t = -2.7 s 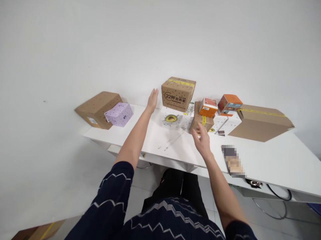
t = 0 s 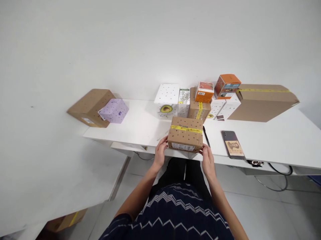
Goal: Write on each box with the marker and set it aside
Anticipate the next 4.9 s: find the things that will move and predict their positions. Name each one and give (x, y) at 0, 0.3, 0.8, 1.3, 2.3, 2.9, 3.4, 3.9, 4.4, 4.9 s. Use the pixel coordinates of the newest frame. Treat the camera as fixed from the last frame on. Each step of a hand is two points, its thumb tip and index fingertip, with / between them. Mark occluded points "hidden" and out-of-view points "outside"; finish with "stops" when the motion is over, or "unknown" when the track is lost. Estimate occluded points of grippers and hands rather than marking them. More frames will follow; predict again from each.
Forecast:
small brown printed cardboard box with yellow tape: (186, 135) (187, 135) (180, 131) (187, 131) (188, 132) (186, 131) (187, 130) (187, 127) stops
black marker pen: (207, 137) (207, 137) (207, 137) (206, 136) (228, 140) (207, 117) (216, 117) (215, 114) (211, 113) (209, 109)
left hand: (165, 142)/(168, 137) (165, 140)/(169, 135) (172, 144)/(173, 135) (182, 140)/(189, 134) (177, 131)/(171, 118) (176, 129)/(170, 118) (180, 124)/(173, 125) (184, 126)/(173, 123) (185, 126)/(170, 120) (181, 117)/(172, 115)
right hand: (205, 148)/(200, 144) (204, 148)/(200, 144) (198, 149)/(191, 153) (204, 140)/(207, 141) (222, 131)/(217, 128) (199, 128)/(202, 122) (203, 124)/(204, 123) (206, 121)/(204, 120) (204, 119)/(202, 120) (202, 115)/(201, 117)

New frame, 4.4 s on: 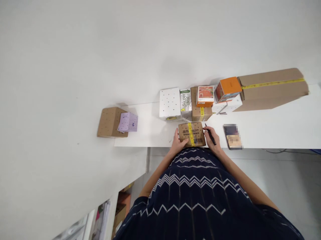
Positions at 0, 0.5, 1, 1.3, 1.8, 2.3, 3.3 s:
black marker pen: (210, 135) (208, 132) (213, 132) (219, 131) (211, 132) (209, 131) (208, 129)
left hand: (190, 138)/(177, 128) (186, 131)/(178, 123) (185, 135)/(176, 127) (201, 148)/(199, 138) (200, 148)/(198, 133) stops
right hand: (206, 131)/(204, 129) (204, 129)/(203, 127) (207, 127)/(207, 126) (207, 128)/(206, 129) (201, 128)/(200, 128) (200, 127)/(199, 128) (204, 133)/(207, 136)

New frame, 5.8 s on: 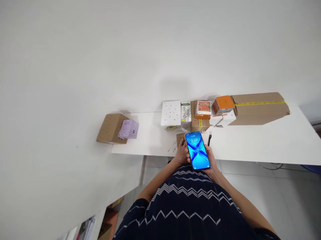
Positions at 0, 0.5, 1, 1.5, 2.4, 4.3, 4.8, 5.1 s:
small brown printed cardboard box with yellow tape: (183, 141) (183, 143) (150, 147) (141, 128) stops
black marker pen: (209, 139) (209, 139) (209, 139) (209, 139) (209, 139) (194, 152) (195, 150) (192, 151)
smartphone with a gray and tan back: (198, 151) (202, 149) (209, 149) (223, 151) (224, 148) stops
large white dotted avocado box: (171, 115) (171, 115) (171, 115) (171, 115) (166, 131) (179, 141) (177, 143) (178, 144)
left hand: (194, 154)/(196, 147) (188, 159)/(191, 138) (142, 149)/(134, 147) (152, 135)/(145, 136) (169, 145)/(166, 133) (162, 146)/(164, 146) (153, 144)/(160, 145) (157, 146)/(163, 144)
right hand: (202, 145)/(189, 144) (207, 144)/(195, 142) (215, 145)/(203, 142) (220, 148)/(224, 147) (206, 143)/(209, 143) (199, 146)/(196, 144) (197, 138)/(195, 143) (196, 140)/(194, 144)

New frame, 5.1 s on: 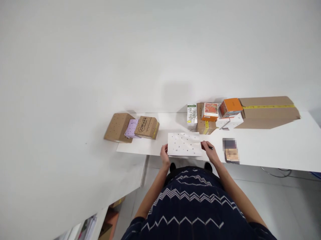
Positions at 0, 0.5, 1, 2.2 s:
black marker pen: (208, 147) (217, 146) (197, 141) (195, 142)
left hand: (164, 145)/(168, 144) (175, 145)/(170, 139) (189, 151)/(191, 147) (189, 151)/(190, 146)
right hand: (203, 141)/(201, 145) (212, 137)/(207, 136) (193, 137)/(190, 138) (189, 140)/(188, 140)

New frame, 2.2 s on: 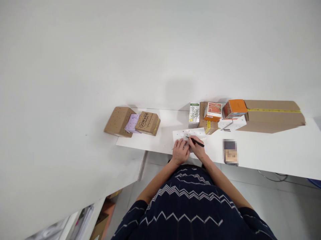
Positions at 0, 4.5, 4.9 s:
black marker pen: (196, 141) (208, 139) (208, 139)
smartphone with a gray and tan back: (231, 152) (237, 151) (226, 148)
large white dotted avocado box: (190, 141) (192, 140) (174, 136)
left hand: (189, 149)/(190, 145) (185, 156)/(189, 137) (174, 150)/(170, 135)
right hand: (190, 139)/(188, 139) (234, 148)/(238, 148) (222, 149)/(229, 145)

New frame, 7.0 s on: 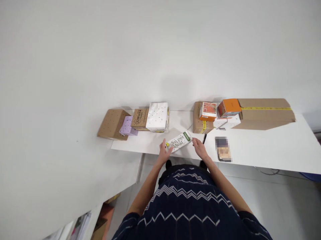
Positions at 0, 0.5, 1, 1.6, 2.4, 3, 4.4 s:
slim white Super Meal avocado box: (179, 142) (182, 142) (183, 144) (184, 141) (188, 141) (194, 140) (191, 141)
left hand: (172, 146)/(166, 139) (174, 147)/(172, 145) (171, 140)/(176, 144) (170, 140)/(171, 138) (182, 148)/(178, 138) (191, 154)/(195, 144) (190, 154)/(194, 145)
right hand: (193, 139)/(190, 138) (198, 144)/(196, 149) (196, 141)/(194, 141) (199, 141)/(196, 143) (195, 140)/(192, 140) (203, 146)/(202, 143) (195, 139)/(194, 140)

